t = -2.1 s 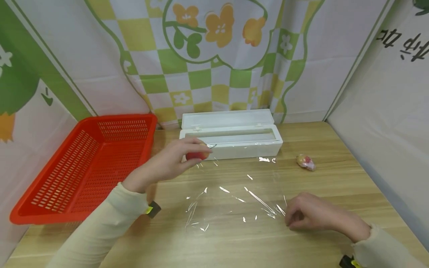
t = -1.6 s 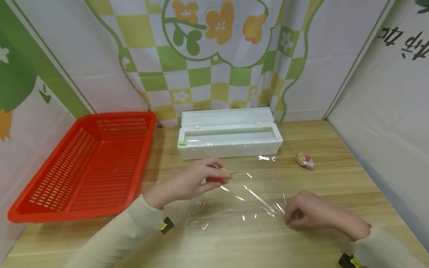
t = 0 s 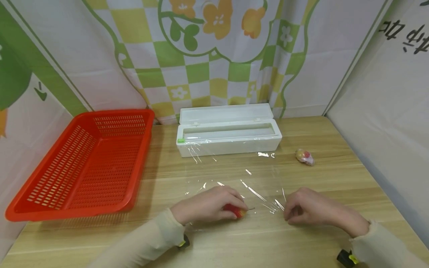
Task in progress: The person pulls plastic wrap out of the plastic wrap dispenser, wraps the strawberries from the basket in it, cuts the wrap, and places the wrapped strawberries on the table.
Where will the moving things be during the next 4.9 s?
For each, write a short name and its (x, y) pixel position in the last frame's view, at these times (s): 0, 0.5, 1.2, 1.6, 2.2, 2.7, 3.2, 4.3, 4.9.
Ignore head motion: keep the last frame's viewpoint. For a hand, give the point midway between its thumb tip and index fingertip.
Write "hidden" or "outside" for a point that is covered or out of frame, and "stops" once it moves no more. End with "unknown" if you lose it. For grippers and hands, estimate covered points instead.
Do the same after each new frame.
right hand: (280, 219) (280, 219) (281, 220) (262, 226) (248, 226) (248, 221) (245, 209) (243, 206) (242, 206)

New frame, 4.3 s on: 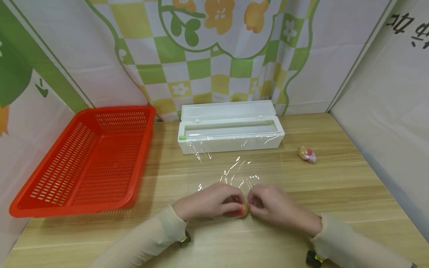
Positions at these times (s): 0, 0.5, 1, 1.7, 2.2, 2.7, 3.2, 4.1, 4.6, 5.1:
left hand: (236, 207) (236, 211) (234, 211) (233, 210) (233, 210) (235, 206) (232, 206) (206, 217) (182, 216) unknown

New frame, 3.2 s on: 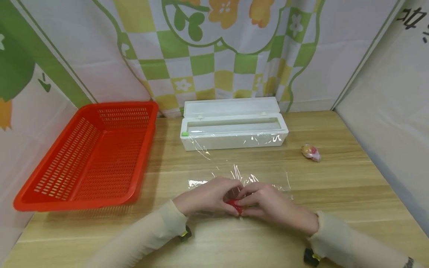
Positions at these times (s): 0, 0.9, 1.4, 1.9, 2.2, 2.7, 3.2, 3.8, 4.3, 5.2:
red and yellow strawberry: (237, 206) (236, 207) (237, 207) (236, 206) (237, 206) (239, 202) (238, 199) (238, 199) (239, 195) (238, 191)
left hand: (235, 203) (208, 214) (184, 213) unknown
right hand: (230, 208) (231, 207) (232, 207) (232, 207) (231, 205) (233, 201) (233, 196) (234, 199) (233, 195) (236, 193)

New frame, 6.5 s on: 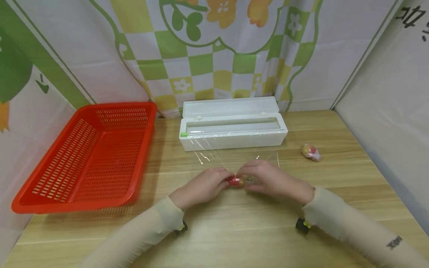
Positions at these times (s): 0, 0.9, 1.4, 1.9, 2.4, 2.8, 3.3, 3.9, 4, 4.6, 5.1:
red and yellow strawberry: (235, 182) (235, 174) (234, 171) (232, 169) (232, 165) stops
clear plastic wrap sheet: (236, 165) (235, 160) (235, 158) (234, 157) (234, 155) (233, 155) (233, 155) (230, 156) stops
left hand: (227, 180) (227, 175) (226, 170) (225, 169) (224, 164) (224, 162) (223, 160) (203, 165) (200, 165) (188, 150) (185, 146)
right hand: (234, 182) (233, 172) (232, 171) (231, 167) (231, 163) (227, 165) stops

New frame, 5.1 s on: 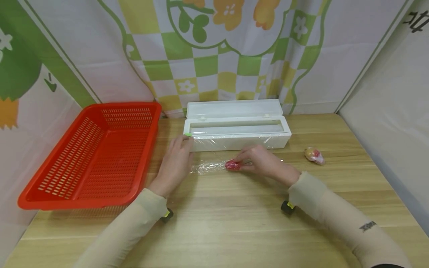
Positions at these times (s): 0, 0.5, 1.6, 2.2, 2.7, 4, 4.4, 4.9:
green slide cutter: (188, 135) (188, 135) (188, 135) (187, 135) (187, 136) (223, 135) (248, 134) (278, 132)
right hand: (230, 166) (230, 165) (206, 141) (184, 135) (181, 137) (222, 135) (242, 135) (271, 134)

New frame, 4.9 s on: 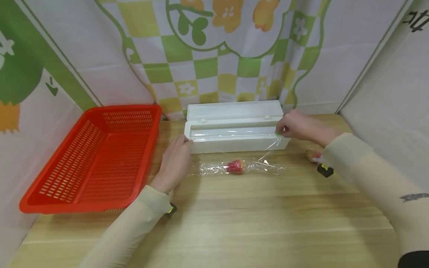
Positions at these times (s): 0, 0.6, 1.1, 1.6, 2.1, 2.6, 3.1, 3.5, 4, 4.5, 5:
red and yellow strawberry: (237, 167) (237, 167) (237, 167) (237, 167) (235, 168) (235, 169) (237, 173) (238, 183) (239, 195) stops
clear plastic wrap sheet: (236, 164) (236, 164) (236, 164) (236, 164) (231, 163) (232, 164) (233, 167) (238, 171) (238, 178) (240, 182) (241, 183)
left hand: (184, 150) (183, 150) (183, 150) (183, 150) (184, 151) (185, 152) (193, 153) (222, 179) (231, 196) (233, 198) (234, 193)
right hand: (272, 135) (279, 134) (279, 132) (247, 157) (232, 167) (232, 168) (233, 172) (234, 181) (235, 192) (236, 194) (239, 193)

